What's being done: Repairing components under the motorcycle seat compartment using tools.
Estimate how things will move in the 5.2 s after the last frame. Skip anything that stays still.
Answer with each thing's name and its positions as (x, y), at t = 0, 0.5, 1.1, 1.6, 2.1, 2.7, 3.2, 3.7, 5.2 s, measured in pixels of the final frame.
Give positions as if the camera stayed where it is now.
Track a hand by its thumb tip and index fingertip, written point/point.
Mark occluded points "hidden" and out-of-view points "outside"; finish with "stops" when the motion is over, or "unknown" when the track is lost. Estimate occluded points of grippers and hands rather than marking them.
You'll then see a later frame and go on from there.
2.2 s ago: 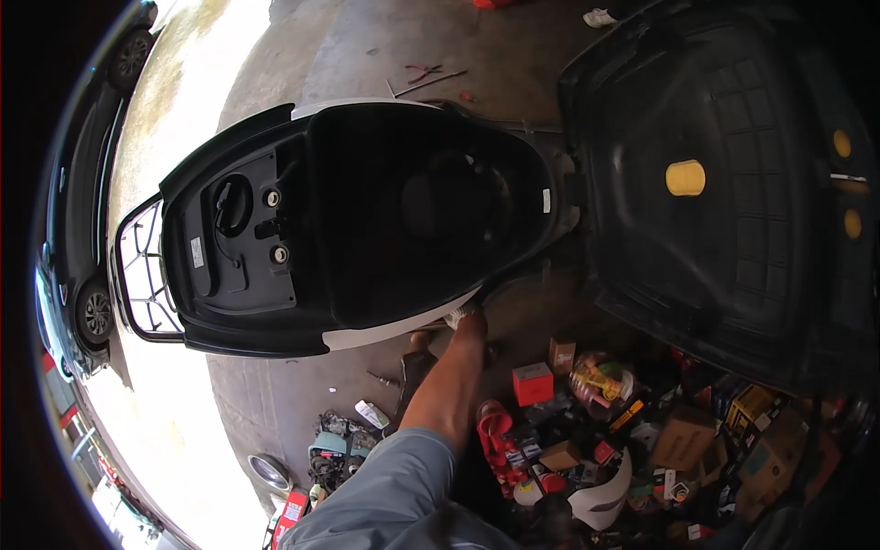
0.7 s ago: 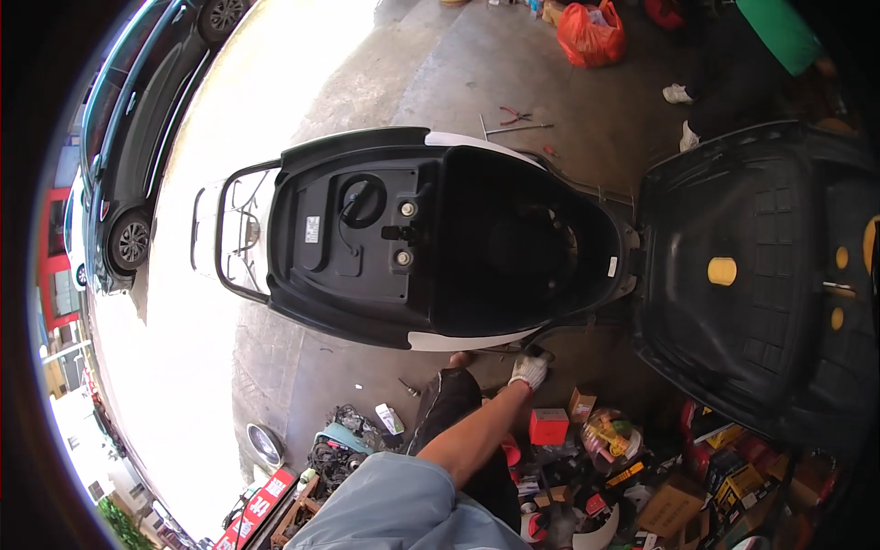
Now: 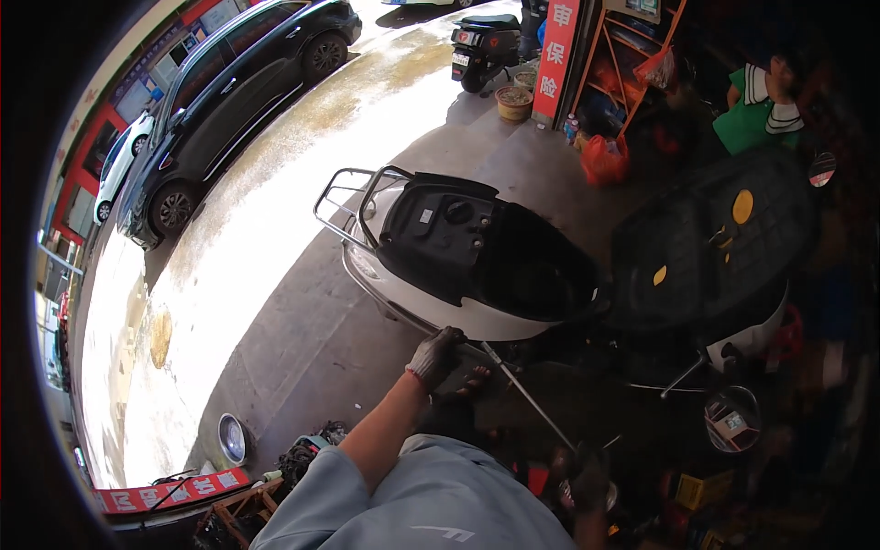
metal T-handle socket wrench: (533, 401) (492, 382) (447, 286) (426, 233) (400, 209) (388, 191) (376, 202) (377, 187) (399, 188)
left hand: (455, 339)/(460, 337) (434, 312)/(448, 320) (406, 260)/(419, 268) (406, 243)/(414, 246) (402, 259)/(399, 251) (401, 178)/(398, 167) (409, 183)/(409, 178) (397, 182)/(398, 173) (405, 192)/(405, 184)
right hand: (592, 447)/(586, 446) (536, 431)/(540, 423) (484, 304)/(476, 301) (442, 210)/(439, 218) (384, 176)/(394, 174) (415, 172)/(425, 164) (366, 165)/(376, 158) (370, 166)/(378, 155) (404, 191)/(427, 191)

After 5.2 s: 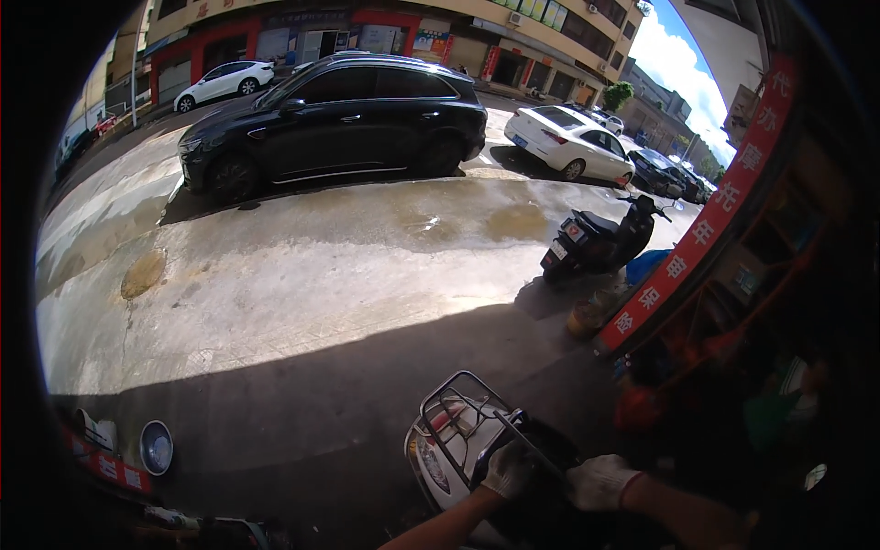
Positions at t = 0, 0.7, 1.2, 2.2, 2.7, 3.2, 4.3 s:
metal T-handle socket wrench: (542, 459) (536, 464) (513, 462) (543, 474) (520, 464) (529, 487) (476, 500)
left hand: (535, 455)/(534, 444) (542, 464)/(545, 452) (538, 469)/(541, 455) (554, 467)/(553, 454) (527, 454)/(529, 450) (495, 487)/(493, 475) (478, 503)/(476, 515)
right hand: (569, 490)/(577, 487) (554, 453)/(550, 439) (536, 476)/(531, 462) (556, 468)/(569, 469) (541, 467)/(545, 452) (533, 481)/(528, 479) (491, 479)/(487, 484)

